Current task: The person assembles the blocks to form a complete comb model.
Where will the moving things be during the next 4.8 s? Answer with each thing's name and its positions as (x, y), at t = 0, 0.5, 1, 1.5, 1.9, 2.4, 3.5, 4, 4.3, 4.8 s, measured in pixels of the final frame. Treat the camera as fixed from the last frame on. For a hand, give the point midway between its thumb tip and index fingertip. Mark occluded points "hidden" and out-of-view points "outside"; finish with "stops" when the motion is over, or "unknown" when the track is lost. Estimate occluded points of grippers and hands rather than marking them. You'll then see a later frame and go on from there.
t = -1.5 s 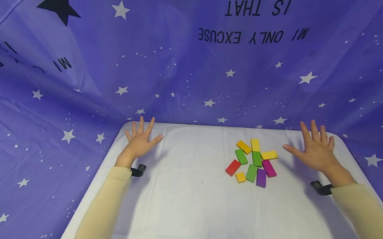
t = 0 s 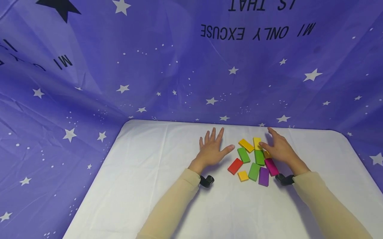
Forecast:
golden yellow rectangular block: (246, 145) (246, 145) (246, 145) (248, 145) (244, 142) (242, 140) (213, 137) (201, 137) (196, 137) (194, 137)
left hand: (228, 137) (241, 141) (248, 144) (249, 145) (245, 142) (243, 140) (213, 138) (202, 137) (197, 137) (194, 138)
right hand: (264, 136) (259, 139) (258, 142) stops

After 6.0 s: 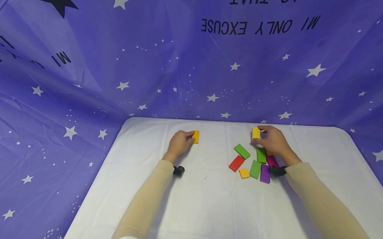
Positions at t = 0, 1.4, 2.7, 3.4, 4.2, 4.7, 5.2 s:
light yellow rectangular block: (256, 133) (215, 122) (198, 123) stops
right hand: (255, 134) (213, 124) (196, 123) (198, 123) (198, 124) (198, 124) (211, 120)

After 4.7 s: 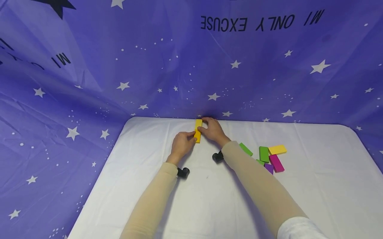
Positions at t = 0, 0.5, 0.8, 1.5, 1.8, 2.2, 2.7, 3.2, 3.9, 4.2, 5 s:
green rectangular block: (245, 149) (245, 149) (245, 149) (245, 149) (243, 151) (244, 150) (245, 149) (237, 145) (222, 146) (214, 147) (200, 150)
right hand: (200, 123) (212, 119) (221, 127) (243, 149) (245, 152) (244, 152) (244, 149) (236, 146) (220, 146) (212, 147) (198, 151)

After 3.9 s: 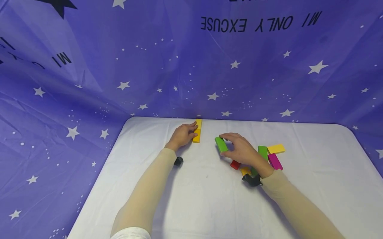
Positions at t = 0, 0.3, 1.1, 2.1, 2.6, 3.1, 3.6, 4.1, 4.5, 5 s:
green rectangular block: (221, 145) (214, 146) (200, 150) (197, 150) stops
right hand: (220, 145) (212, 147) (198, 151) (195, 150) (194, 149) (194, 148) (196, 148) (213, 149) (231, 154) (238, 160)

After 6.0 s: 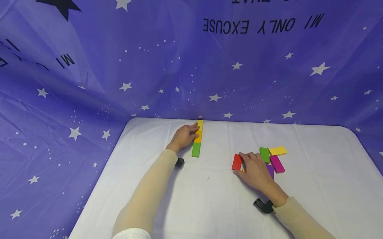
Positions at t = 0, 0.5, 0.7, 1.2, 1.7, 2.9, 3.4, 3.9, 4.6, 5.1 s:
small yellow square block: (244, 171) (244, 171) (247, 173) (241, 172) (230, 167) (202, 162) (197, 161) stops
right hand: (237, 163) (243, 171) (245, 174) (240, 175) (227, 170) (200, 165) (195, 163) stops

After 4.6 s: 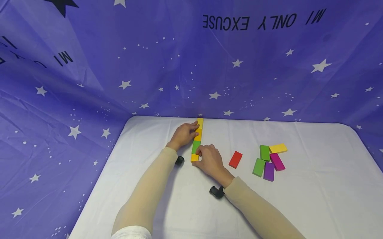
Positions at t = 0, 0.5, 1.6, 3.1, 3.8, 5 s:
red rectangular block: (235, 159) (235, 159) (235, 159) (234, 159) (233, 157) (214, 162)
right hand: (194, 160) (195, 159) (232, 157) (234, 160) (233, 158) (213, 163)

